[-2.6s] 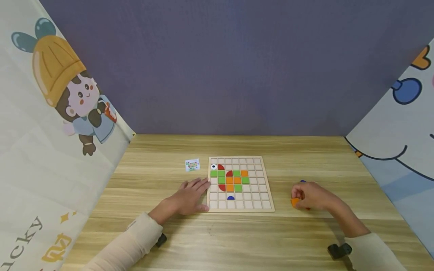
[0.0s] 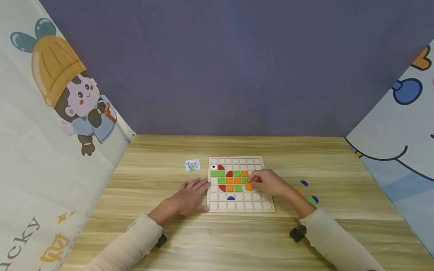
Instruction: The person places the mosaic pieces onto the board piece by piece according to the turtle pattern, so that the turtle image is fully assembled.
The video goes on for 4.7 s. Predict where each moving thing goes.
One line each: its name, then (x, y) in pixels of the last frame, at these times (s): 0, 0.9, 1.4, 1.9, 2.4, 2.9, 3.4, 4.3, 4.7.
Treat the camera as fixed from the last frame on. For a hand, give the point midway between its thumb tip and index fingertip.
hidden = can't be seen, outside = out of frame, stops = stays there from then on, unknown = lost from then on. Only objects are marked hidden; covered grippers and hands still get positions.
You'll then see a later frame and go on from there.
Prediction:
right hand: (252, 186) (250, 188) (257, 184) (271, 180) (287, 188) (300, 202) (309, 207) stops

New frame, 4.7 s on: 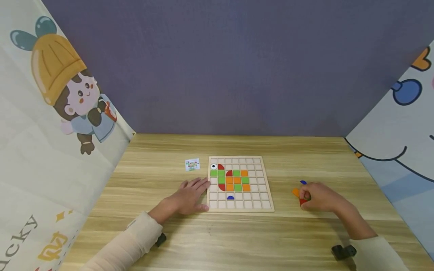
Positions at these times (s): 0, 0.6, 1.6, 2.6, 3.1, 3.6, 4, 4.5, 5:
red quarter-circle tile: (302, 201) (298, 194) (284, 179) (271, 170) (266, 169) (260, 169) (254, 172) stops
right hand: (306, 206) (299, 198) (286, 184) (269, 175) (266, 173) (261, 172) (256, 172) (254, 173) (254, 174)

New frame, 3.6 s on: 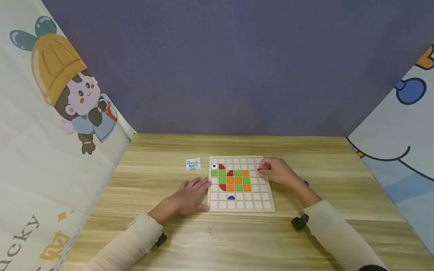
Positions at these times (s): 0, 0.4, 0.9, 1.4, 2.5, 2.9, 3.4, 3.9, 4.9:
red quarter-circle tile: (261, 169) (255, 172) (253, 172) stops
right hand: (262, 172) (257, 172) (255, 173) (254, 174) (277, 176) (289, 183) (297, 194) (301, 196) (297, 189)

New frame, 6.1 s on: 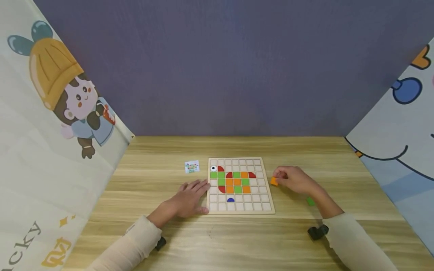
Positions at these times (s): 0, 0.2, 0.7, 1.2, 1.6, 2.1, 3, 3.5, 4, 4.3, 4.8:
orange square tile: (274, 181) (272, 180) (265, 180) (259, 181) (255, 180) stops
right hand: (278, 180) (275, 179) (268, 178) (261, 178) (257, 179) (256, 180) (262, 179) (274, 181) (289, 185) (297, 188) (309, 198)

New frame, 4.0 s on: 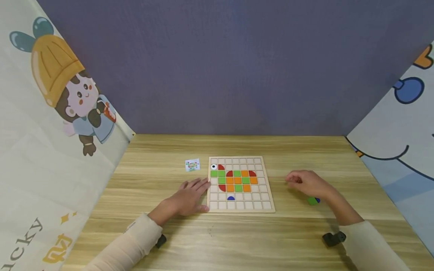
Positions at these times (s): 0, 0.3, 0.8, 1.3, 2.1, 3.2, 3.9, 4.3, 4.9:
green square tile: (312, 201) (312, 201) (312, 201) (311, 199) (310, 196) (295, 189) (280, 186) (271, 186) (259, 187)
right hand: (289, 184) (297, 188) (309, 197) (314, 203) (315, 199) (297, 187) (285, 183) (275, 183) (262, 185)

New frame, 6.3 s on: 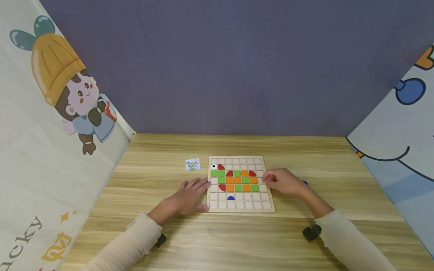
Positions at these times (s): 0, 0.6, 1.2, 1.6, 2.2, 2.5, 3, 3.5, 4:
blue semicircle tile: (305, 182) hidden hidden hidden (304, 181) (304, 182) (301, 181) (297, 180) (286, 181)
right hand: (267, 183) (282, 181) (297, 179) (304, 181) (308, 184) (307, 185) (304, 185) (298, 183) (289, 184)

